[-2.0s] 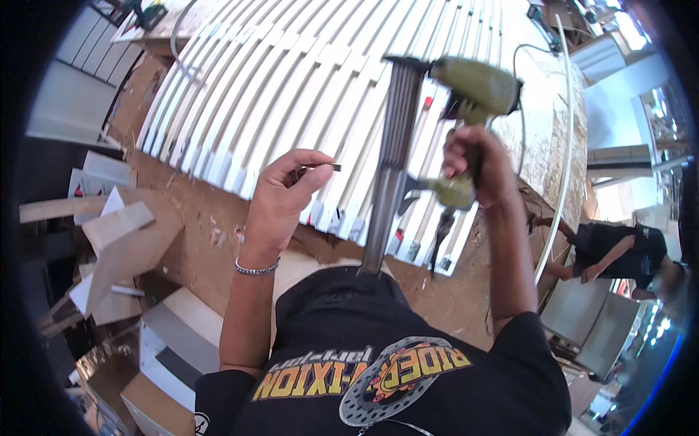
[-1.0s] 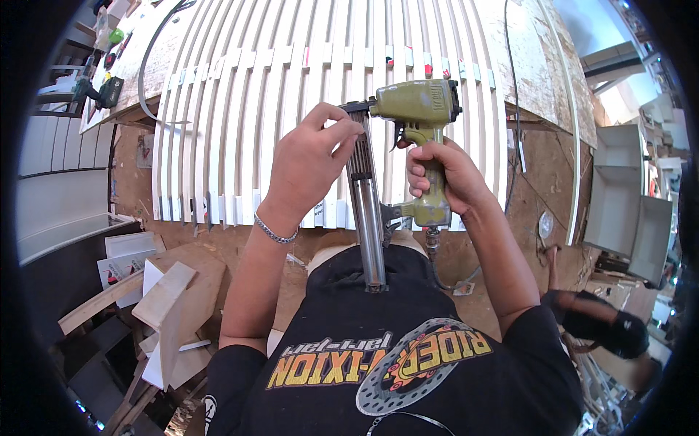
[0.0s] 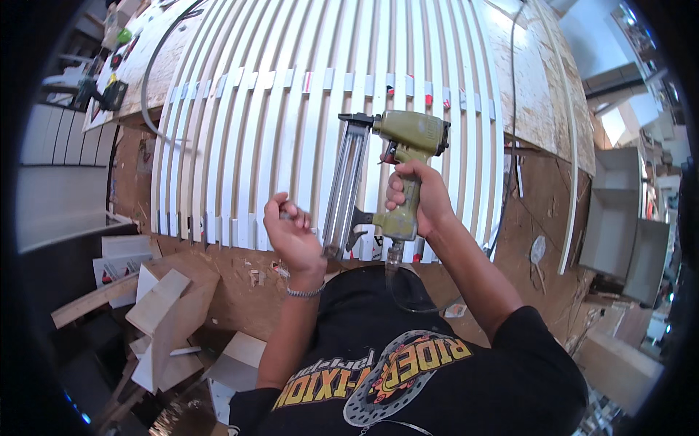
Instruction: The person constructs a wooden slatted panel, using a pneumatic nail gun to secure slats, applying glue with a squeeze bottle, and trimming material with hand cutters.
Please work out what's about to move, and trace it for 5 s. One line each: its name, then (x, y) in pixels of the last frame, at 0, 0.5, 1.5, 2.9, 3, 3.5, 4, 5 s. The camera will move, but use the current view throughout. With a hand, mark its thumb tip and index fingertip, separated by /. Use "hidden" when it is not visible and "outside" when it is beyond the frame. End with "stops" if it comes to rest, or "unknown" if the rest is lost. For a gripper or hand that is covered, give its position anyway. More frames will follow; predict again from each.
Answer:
olive green pneumatic nail gun: (393, 161) (341, 165) (232, 215) (273, 230) (269, 232) (245, 237) (222, 219) (232, 226)
left hand: (268, 204)/(283, 195) (270, 199)/(279, 200) (209, 234)/(221, 234) (247, 244)/(256, 250) (252, 243)/(262, 248) (267, 244)/(269, 251) (234, 237)/(246, 237) (247, 279)/(263, 281)
right hand: (401, 166)/(390, 163) (350, 174)/(341, 167) (231, 232)/(238, 223) (273, 252)/(282, 241) (268, 252)/(281, 247) (247, 254)/(253, 241) (229, 234)/(239, 220) (237, 225)/(232, 216)

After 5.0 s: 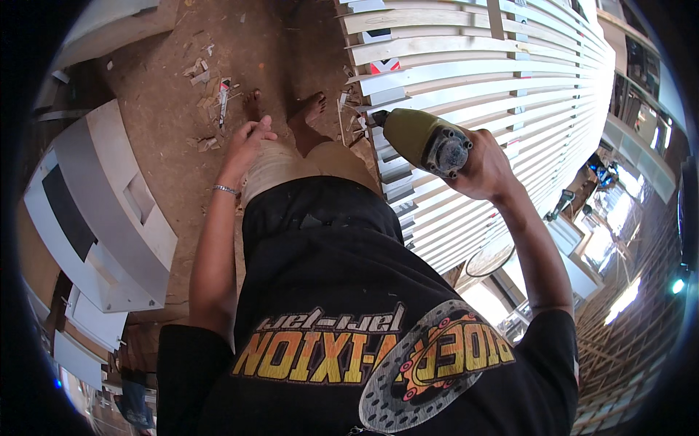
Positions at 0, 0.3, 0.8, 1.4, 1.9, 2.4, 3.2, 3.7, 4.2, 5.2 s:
olive green pneumatic nail gun: (424, 142) (421, 144) (445, 128) (422, 95) (439, 97) (426, 59) (457, 26) outside outside outside
left hand: (268, 117)/(268, 130) (257, 113)/(260, 124) (224, 133)/(233, 141) (226, 136)/(234, 142) (217, 155)/(222, 150) (219, 180)/(224, 173) (212, 180)/(218, 175) (205, 177)/(211, 169) stops
right hand: (443, 165)/(444, 148) (445, 169)/(439, 145) (453, 158)/(454, 141) (437, 123)/(441, 110) (452, 131)/(453, 111) (442, 91)/(442, 78) (464, 56)/(460, 36) (425, 15)/(422, 1) (421, 11)/(422, 1) outside

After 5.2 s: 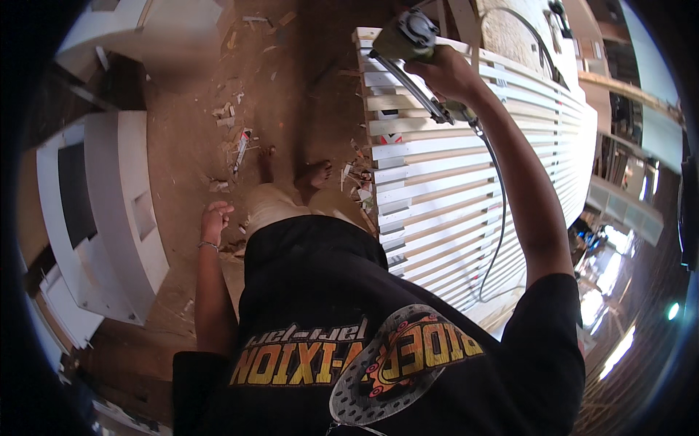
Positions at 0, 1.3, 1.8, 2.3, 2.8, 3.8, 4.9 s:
olive green pneumatic nail gun: (406, 52) (421, 353) (437, 353) (433, 351) (459, 373) (460, 373) (412, 374)
left hand: (222, 209)/(226, 204) (376, 219)/(360, 223) (402, 354)/(386, 360) (397, 356)/(392, 348) (409, 362)/(414, 354) (439, 388)/(468, 333) (435, 260)/(434, 256)
right hand: (405, 66)/(417, 73) (417, 353)/(414, 352) (441, 360)/(439, 347) (437, 355)/(435, 347) (463, 382)/(464, 368) (463, 379)/(464, 368) (416, 375)/(413, 368)

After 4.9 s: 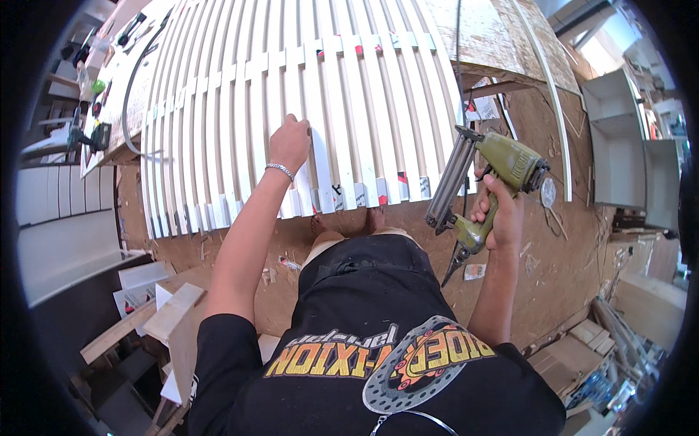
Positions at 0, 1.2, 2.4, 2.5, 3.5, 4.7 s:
olive green pneumatic nail gun: (486, 180) (452, 122) (380, 120) (379, 125) (360, 95) (323, 130)
left hand: (304, 133)/(305, 132) (260, 237)/(260, 234) (361, 176)/(387, 192) (355, 176)/(385, 199) (252, 195)/(262, 185) (246, 162)/(249, 146)
right hand: (487, 176)/(479, 174) (451, 125)/(463, 139) (393, 108)/(364, 129) (392, 114)/(364, 133) (372, 97)/(340, 92) (330, 118)/(310, 131)

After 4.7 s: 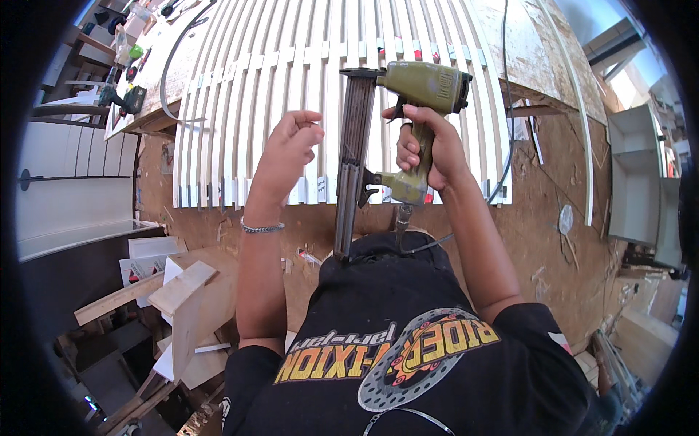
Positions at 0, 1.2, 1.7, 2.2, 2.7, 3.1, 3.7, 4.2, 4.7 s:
olive green pneumatic nail gun: (400, 118) (395, 132) (395, 132) (395, 132) stops
left hand: (318, 134)/(321, 121) (354, 136)/(351, 118) (345, 119)/(343, 117) (352, 125)/(346, 119) (338, 122)/(341, 113) (347, 120)/(356, 112) (349, 118)/(352, 110) (351, 119)/(352, 108) (355, 120)/(359, 110)
right hand: (410, 107)/(385, 117) (399, 121)/(378, 131) (401, 119)/(381, 131) (400, 121)/(383, 132) (400, 118)/(379, 130) (399, 117)/(379, 129) (395, 115)/(380, 128) (397, 115)/(378, 127) (402, 115)/(382, 126)

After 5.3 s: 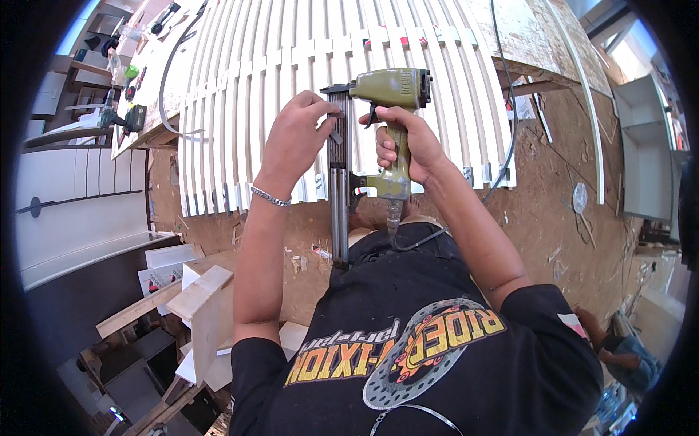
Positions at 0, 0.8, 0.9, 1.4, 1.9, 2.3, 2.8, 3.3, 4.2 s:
olive green pneumatic nail gun: (379, 121) (378, 126) (380, 126) (377, 126) (374, 126) (375, 131) (377, 131) (376, 133) (372, 135)
left hand: (332, 121)/(335, 110) (322, 120)/(317, 113) (323, 136)/(323, 124) (333, 139)/(330, 132) (329, 115)/(328, 106) (324, 114)/(320, 106) (333, 154)/(331, 150) (329, 117)/(324, 114) (329, 132)/(331, 124)
right hand: (381, 110)/(364, 123) (382, 113)/(368, 126) (383, 112)/(369, 125) (381, 111)/(363, 125) (377, 114)/(361, 128) (381, 116)/(366, 129) (381, 118)/(367, 130) (379, 120)/(365, 135) (375, 122)/(358, 136)

